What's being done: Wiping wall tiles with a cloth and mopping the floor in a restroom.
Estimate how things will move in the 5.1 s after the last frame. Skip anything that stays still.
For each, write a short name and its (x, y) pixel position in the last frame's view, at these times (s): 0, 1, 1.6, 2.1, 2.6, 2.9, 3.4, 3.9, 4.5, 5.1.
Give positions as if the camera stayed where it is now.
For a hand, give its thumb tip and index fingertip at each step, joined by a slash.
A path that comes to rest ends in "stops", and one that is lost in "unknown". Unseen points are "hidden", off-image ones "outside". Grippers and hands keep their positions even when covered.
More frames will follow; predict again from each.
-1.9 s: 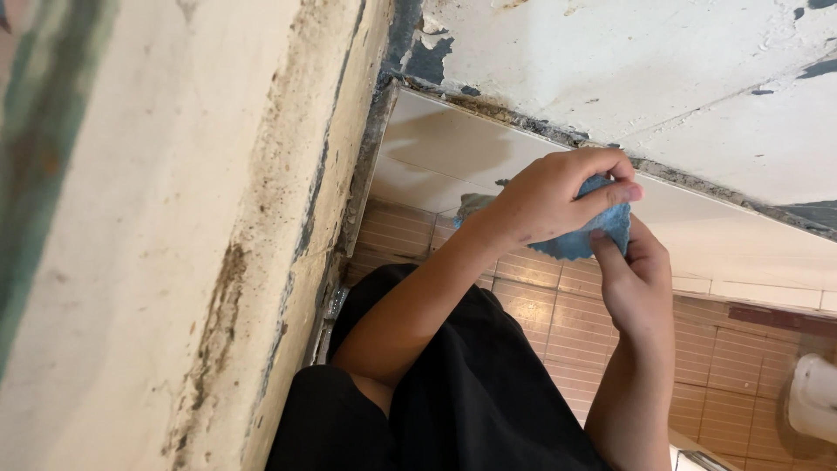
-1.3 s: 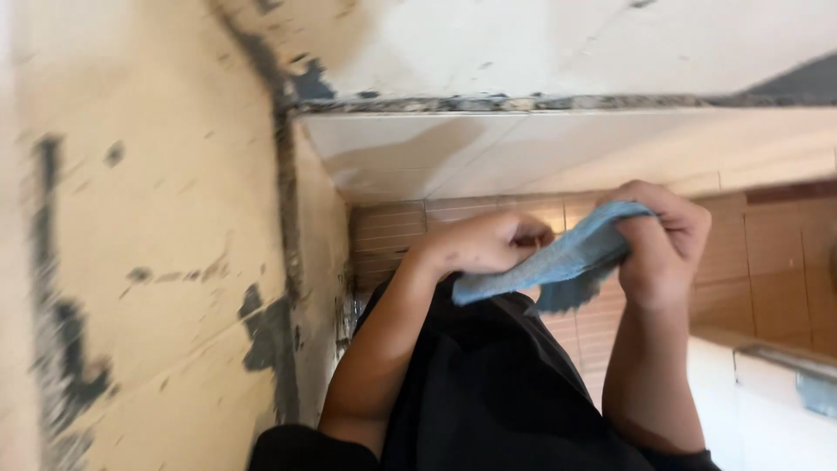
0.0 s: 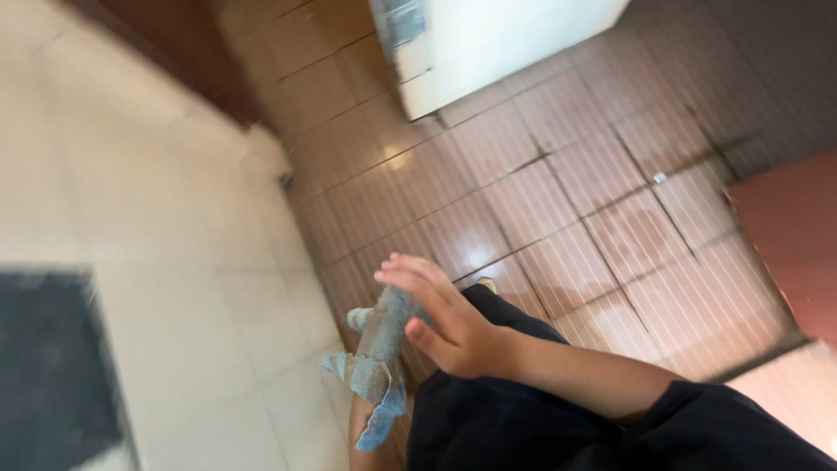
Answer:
blue cleaning cloth: (378, 360) (621, 90) (776, 221) outside outside outside outside outside outside outside
left hand: (406, 313)/(417, 285) (681, 36)/(716, 39) outside outside outside outside outside unknown
right hand: (409, 330)/(384, 278) outside outside outside outside outside outside unknown

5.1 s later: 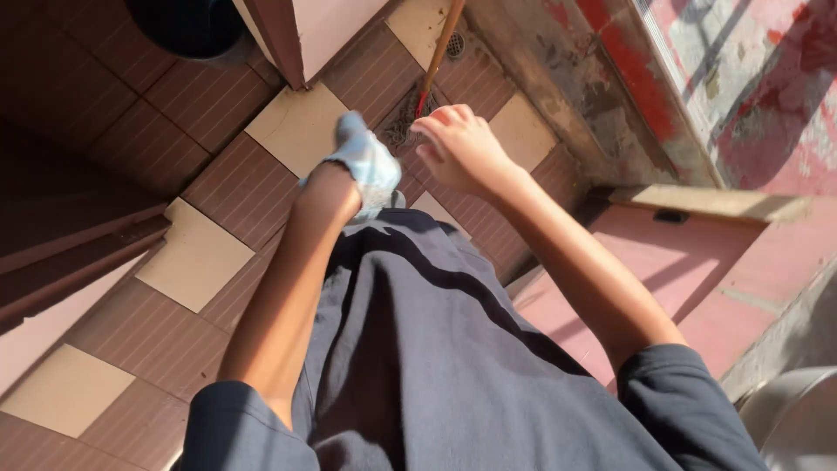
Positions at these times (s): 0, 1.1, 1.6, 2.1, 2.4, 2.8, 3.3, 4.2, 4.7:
blue cleaning cloth: (365, 170) (495, 210) (489, 355) outside outside outside hidden hidden hidden
string mop with wooden handle: (435, 63) (460, 121) (447, 327) outside outside outside outside outside outside
left hand: (355, 226)/(357, 198) (520, 232)/(512, 234) (507, 384)/(502, 384) outside outside outside outside outside outside
right hand: (422, 154)/(416, 132) (505, 81)/(516, 78) (486, 292)/(482, 266) outside outside outside outside outside outside

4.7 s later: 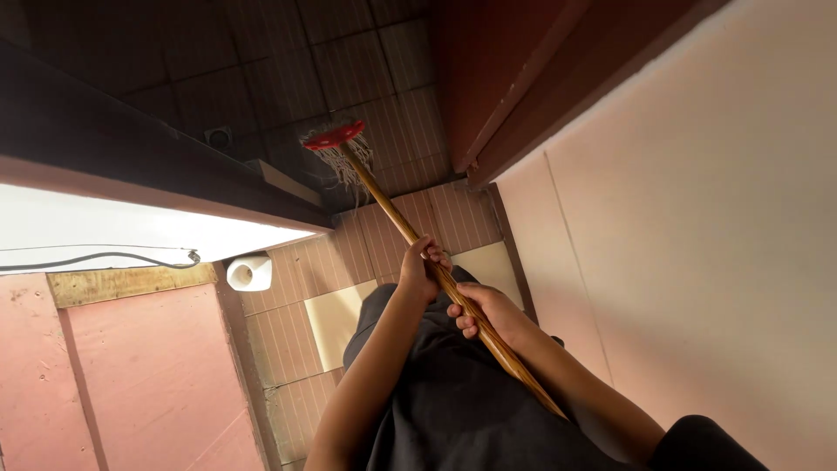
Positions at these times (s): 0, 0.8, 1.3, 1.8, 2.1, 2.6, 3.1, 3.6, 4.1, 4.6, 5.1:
string mop with wooden handle: (403, 225) outside outside outside outside outside outside outside outside outside outside
left hand: (427, 237)/(428, 249) (289, 20)/(299, 19) (324, 8)/(341, 24) outside outside outside outside outside outside outside outside
right hand: (461, 286)/(460, 296) outside/(311, 10) outside outside outside outside outside outside outside outside outside

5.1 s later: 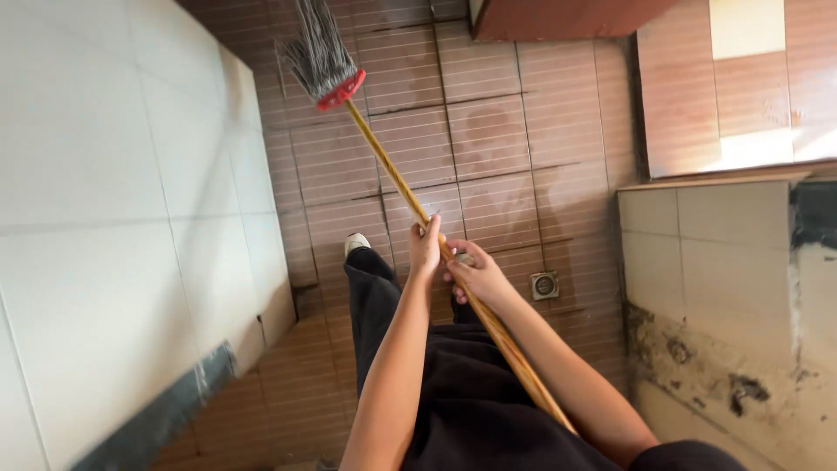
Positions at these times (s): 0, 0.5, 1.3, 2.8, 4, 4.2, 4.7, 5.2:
string mop with wooden handle: (408, 196) (384, 215) outside outside outside outside outside outside
left hand: (436, 217)/(434, 225) (402, 249)/(402, 255) (361, 22)/(357, 37) outside outside outside outside outside
right hand: (449, 263)/(446, 248) (394, 252)/(396, 242) outside outside outside outside outside outside

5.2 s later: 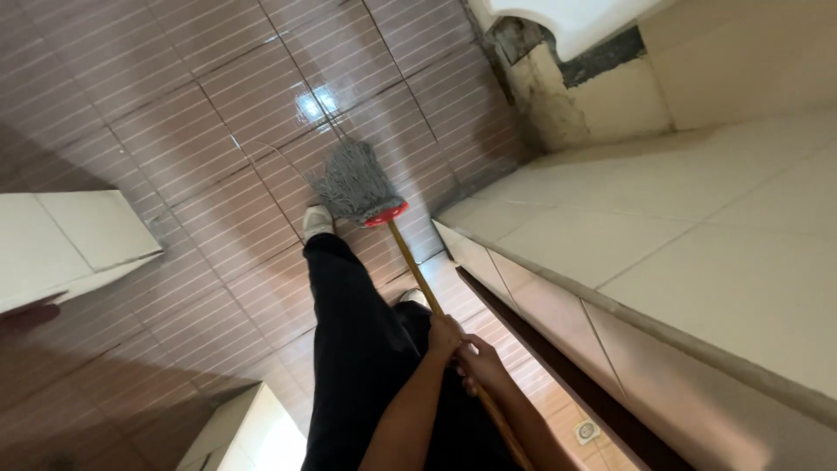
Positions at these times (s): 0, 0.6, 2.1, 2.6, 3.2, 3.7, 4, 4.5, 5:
string mop with wooden handle: (422, 285) (324, 80) (234, 45) outside outside (227, 72) (173, 53) outside (50, 24)
left hand: (444, 310)/(440, 317) (351, 108)/(352, 115) (286, 66)/(294, 76) outside outside/(200, 7) (284, 81)/(299, 90) (227, 60)/(245, 68) outside/(36, 6) (99, 20)/(120, 34)
right hand: (456, 341)/(453, 335) (340, 103)/(344, 106) (256, 42)/(265, 50) outside outside (241, 54)/(254, 64) (167, 25)/(184, 34) outside (53, 6)/(68, 11)

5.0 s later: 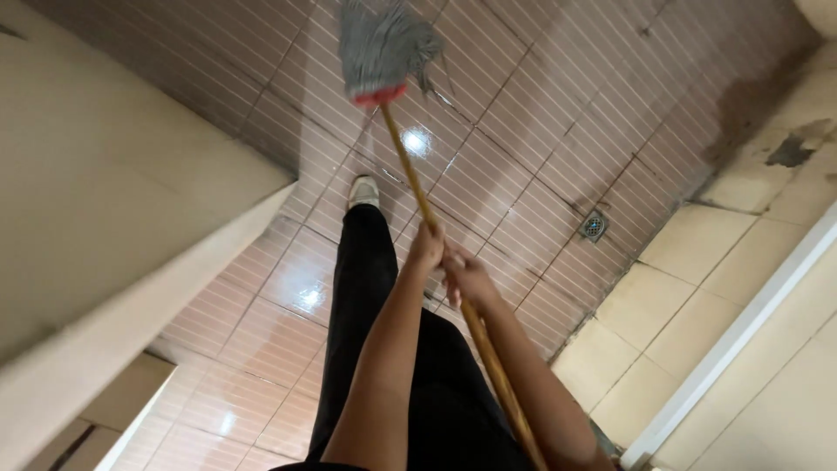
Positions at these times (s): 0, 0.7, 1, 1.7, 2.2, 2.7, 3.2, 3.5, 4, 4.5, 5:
string mop with wooden handle: (421, 199) (428, 302) (400, 240) (343, 28) (446, 133) (413, 117) outside (208, 16) (390, 179) (376, 187) (169, 38)
left hand: (441, 222)/(436, 220) (452, 323)/(450, 318) (428, 263)/(426, 259) (372, 58)/(374, 68) (477, 149)/(472, 156) (451, 137)/(452, 137) (250, 19)/(258, 30) (253, 33)/(259, 43) (425, 189)/(420, 191) (415, 197)/(412, 200) (207, 54)/(219, 63)
right hand: (445, 258)/(444, 248) (466, 362)/(461, 355) (435, 297)/(433, 292) (370, 64)/(370, 59) (507, 158)/(494, 155) (476, 130)/(457, 127) (240, 10)/(246, 23) (248, 30)/(245, 35) (442, 208)/(429, 199) (430, 216)/(419, 204) (188, 43)/(187, 40)

